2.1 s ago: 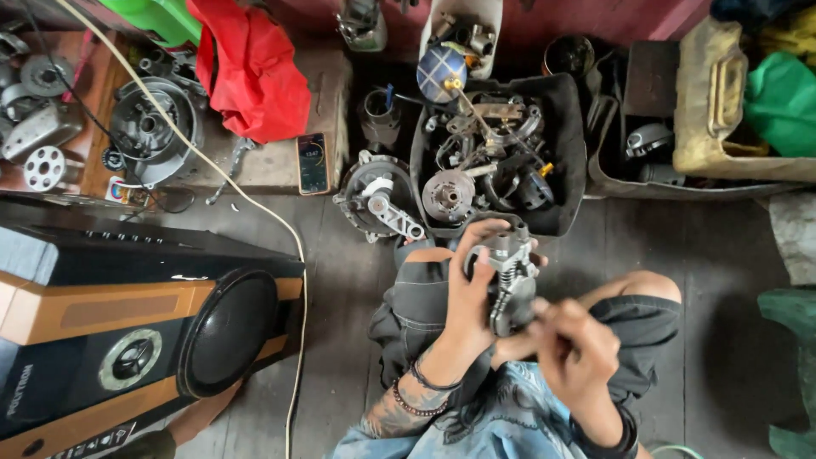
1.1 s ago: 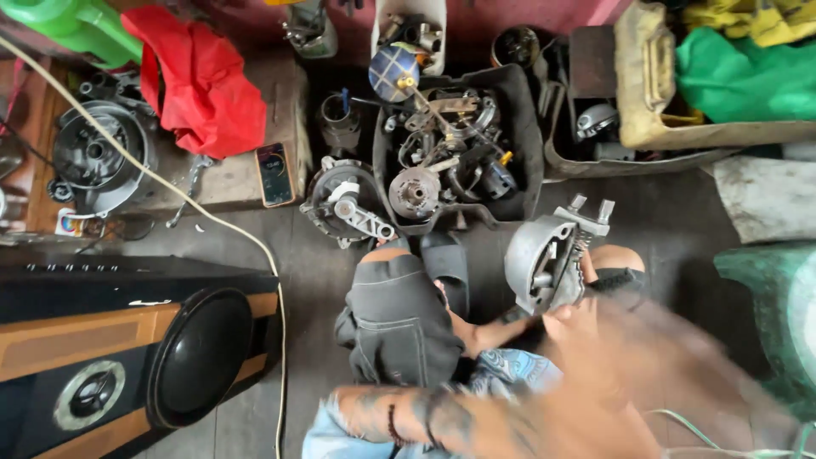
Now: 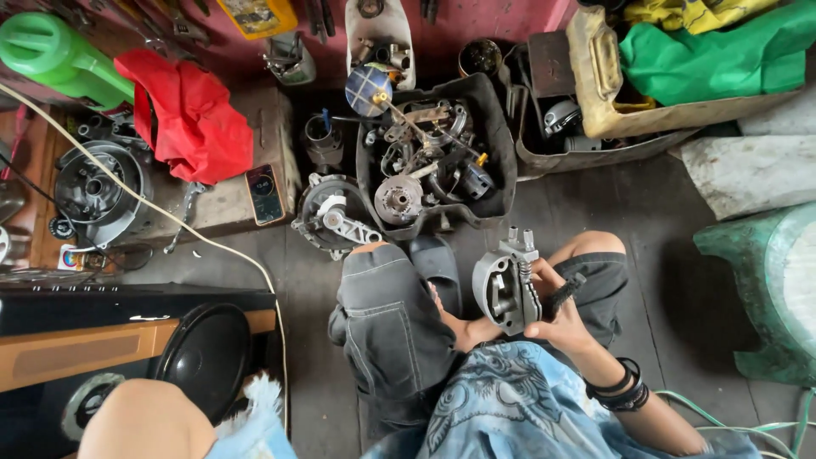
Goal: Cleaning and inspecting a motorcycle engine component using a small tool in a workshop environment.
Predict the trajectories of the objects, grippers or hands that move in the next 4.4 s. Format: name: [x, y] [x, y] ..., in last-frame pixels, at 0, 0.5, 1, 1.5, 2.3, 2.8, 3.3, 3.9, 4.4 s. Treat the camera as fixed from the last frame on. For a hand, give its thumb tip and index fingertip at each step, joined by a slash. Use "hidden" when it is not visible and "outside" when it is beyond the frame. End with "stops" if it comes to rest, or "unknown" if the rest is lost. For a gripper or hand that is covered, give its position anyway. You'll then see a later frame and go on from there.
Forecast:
silver metal engine part with spring and gear: [509, 287] [519, 250] [442, 253] [454, 244] [437, 248] [425, 261] [433, 262] stops
small black brush: [564, 291] [581, 282] [503, 252] [506, 286] [500, 298] [513, 269] [490, 303] [484, 315] [484, 317]
left hand: [642, 319]/[626, 297] [458, 301]/[463, 248] [418, 246]/[432, 213] [477, 273]/[459, 214] [463, 277]/[432, 223] [430, 280]/[383, 233] [409, 270]/[435, 238] [423, 262]/[437, 234] [425, 259]/[436, 234]
right hand: [521, 338]/[517, 277] [524, 322]/[534, 246] [507, 268]/[496, 228] [509, 299]/[525, 292] [513, 313]/[500, 313] [527, 301]/[517, 307] [505, 309]/[500, 325] [502, 313]/[492, 333] [498, 318]/[488, 335]

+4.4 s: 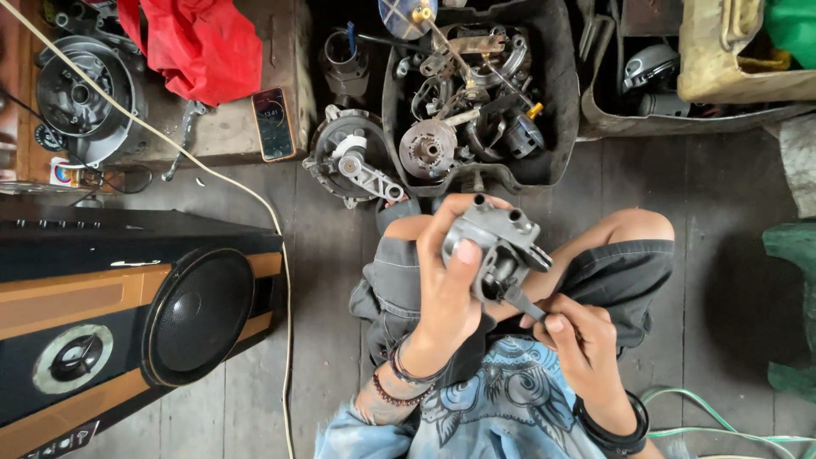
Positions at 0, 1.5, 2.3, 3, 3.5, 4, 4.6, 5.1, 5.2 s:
silver metal engine part with spring and gear: [493, 249] [527, 393] [521, 285] [548, 256] [552, 251] [549, 235] [490, 269] [551, 276] [553, 275]
small black brush: [529, 307] [583, 338] [513, 238] [544, 220] [548, 215] [562, 187] [605, 306] [585, 328] [586, 318]
left hand: [484, 251]/[496, 213] [498, 420]/[514, 358] [222, 102]/[181, 86] [295, 105]/[258, 105] [294, 106]/[260, 108] [386, 121]/[348, 59] [453, 266]/[466, 215] [546, 272]/[548, 206] [555, 275]/[557, 195]
right hand: [547, 313]/[529, 326] [604, 427]/[564, 338] [548, 309]/[525, 275] [565, 277]/[548, 261] [573, 269]/[551, 261] [559, 261]/[554, 222] [593, 332]/[589, 302] [581, 364]/[603, 333] [585, 358]/[601, 323]

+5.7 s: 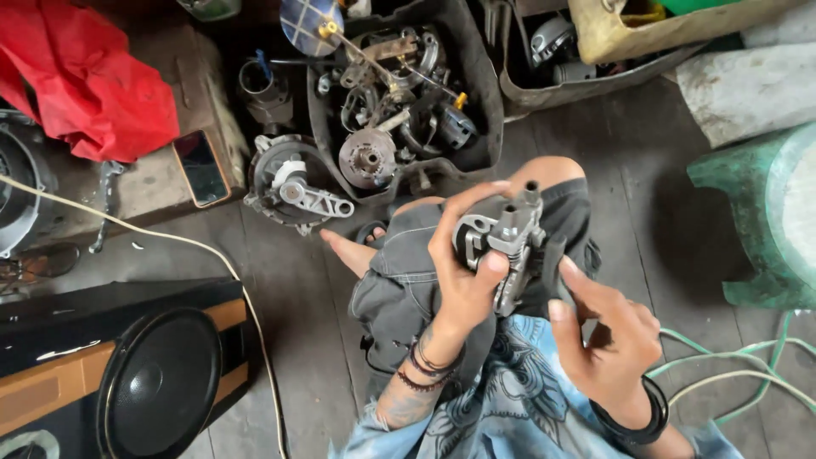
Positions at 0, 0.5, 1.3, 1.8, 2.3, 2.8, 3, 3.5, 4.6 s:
silver metal engine part with spring and gear: [504, 249] [470, 254] [462, 261] [459, 267] [437, 254] [461, 257] [452, 250] [442, 251] [441, 256]
small black brush: [552, 274] [526, 298] [520, 268] [515, 277] [483, 312] [525, 271] [518, 275] [490, 291] [490, 307]
left hand: [500, 257]/[495, 188] [480, 277]/[465, 207] [476, 280]/[447, 210] [478, 282]/[446, 216] [441, 269]/[418, 204] [479, 273]/[457, 211] [461, 270]/[449, 202] [446, 270]/[435, 203] [459, 265]/[430, 209]
right hand: [555, 313]/[562, 280] [534, 329]/[545, 302] [526, 305]/[532, 267] [526, 317]/[531, 283] [504, 336]/[506, 309] [525, 271]/[526, 279] [510, 283]/[507, 295] [498, 290]/[506, 282] [497, 302]/[503, 294]

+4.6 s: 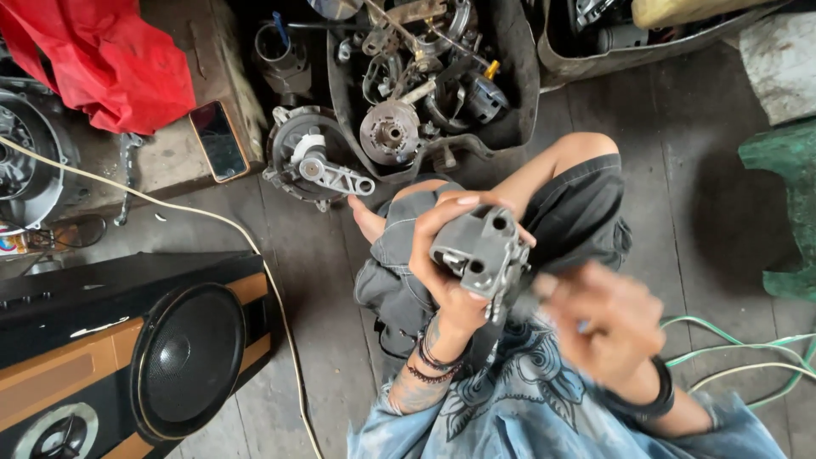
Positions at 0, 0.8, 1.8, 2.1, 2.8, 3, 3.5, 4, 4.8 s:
silver metal engine part with spring and gear: [482, 252] [466, 225] [475, 245] [482, 243] [481, 242] [480, 240] [480, 241] [472, 244] [475, 246]
small black brush: [528, 303] [552, 259] [555, 275] [549, 269] [510, 304] [536, 267] [526, 270] [509, 294] [500, 298]
left hand: [502, 264]/[471, 200] [422, 213]/[466, 168] [446, 248]/[470, 176] [467, 248]/[473, 185] [479, 251]/[482, 184] [480, 250]/[479, 189] [478, 254]/[479, 190] [460, 253]/[475, 186] [463, 255]/[485, 195]
right hand: [536, 298]/[544, 290] [550, 284]/[580, 262] [554, 302]/[575, 283] [547, 294]/[570, 272] [527, 309]/[540, 291] [540, 290]/[553, 266] [531, 298]/[547, 274] [522, 302]/[530, 279] [519, 306]/[533, 288]

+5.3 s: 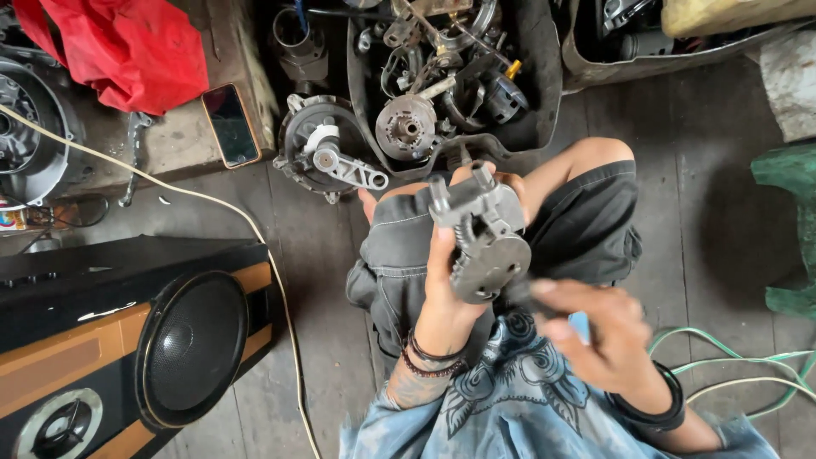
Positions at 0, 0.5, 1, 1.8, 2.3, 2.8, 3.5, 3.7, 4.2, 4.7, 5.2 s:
silver metal engine part with spring and gear: [481, 235] [489, 235] [467, 238] [498, 236] [498, 233] [517, 246] [513, 257] [498, 269] [481, 284] [497, 276] [497, 272]
small black brush: [525, 298] [543, 280] [535, 284] [514, 293] [537, 256] [571, 238] [572, 267] [559, 283] [538, 279] [544, 310] [543, 326]
left hand: [458, 230]/[497, 171] [464, 231]/[499, 170] [460, 228]/[494, 168] [497, 243]/[498, 180] [482, 252]/[499, 181] [494, 220]/[508, 162] [551, 349]/[476, 181] [548, 362]/[477, 196] [539, 383]/[457, 216] [551, 373]/[479, 202] [549, 377]/[479, 203]
right hand: [548, 320]/[551, 291] [563, 308]/[560, 288] [553, 303]/[543, 282] [544, 304]/[551, 304] [558, 276]/[552, 271] [593, 238]/[587, 227] [575, 280]/[584, 250] [557, 288]/[562, 266] [539, 294]/[536, 279] [543, 312]/[542, 298] [547, 319]/[546, 309]

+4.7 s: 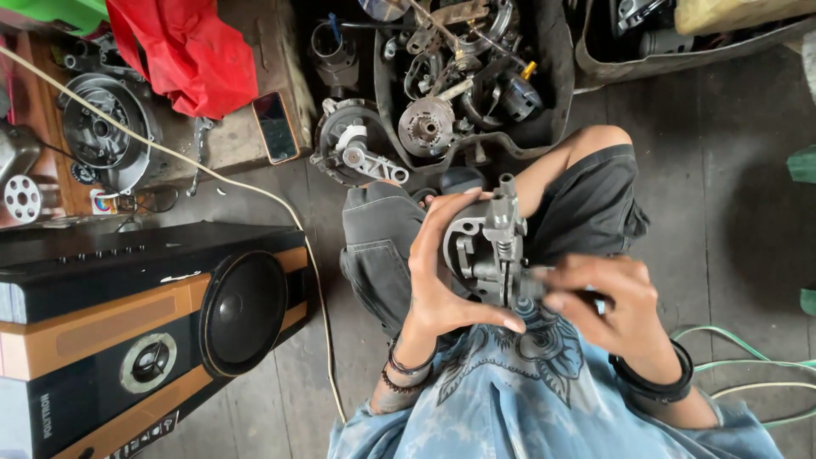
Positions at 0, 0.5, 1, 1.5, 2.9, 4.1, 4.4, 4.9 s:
silver metal engine part with spring and gear: [488, 250] [490, 247] [481, 243] [504, 252] [481, 256] [458, 247] [464, 248] [457, 243]
small black brush: [538, 286] [535, 298] [529, 267] [545, 278] [536, 251] [527, 275] [541, 269] [526, 265]
left hand: [530, 331]/[475, 189] [530, 335]/[476, 191] [518, 335]/[469, 194] [522, 333]/[495, 196] [502, 338]/[474, 200] [460, 344]/[435, 180] [452, 350]/[439, 186] [471, 308]/[441, 195]
right hand: [537, 287]/[537, 276] [539, 292]/[539, 284] [538, 270]/[531, 257] [550, 276]/[555, 255] [536, 264]/[544, 244] [507, 298]/[517, 292] [520, 283]/[524, 252] [538, 289]/[539, 257]

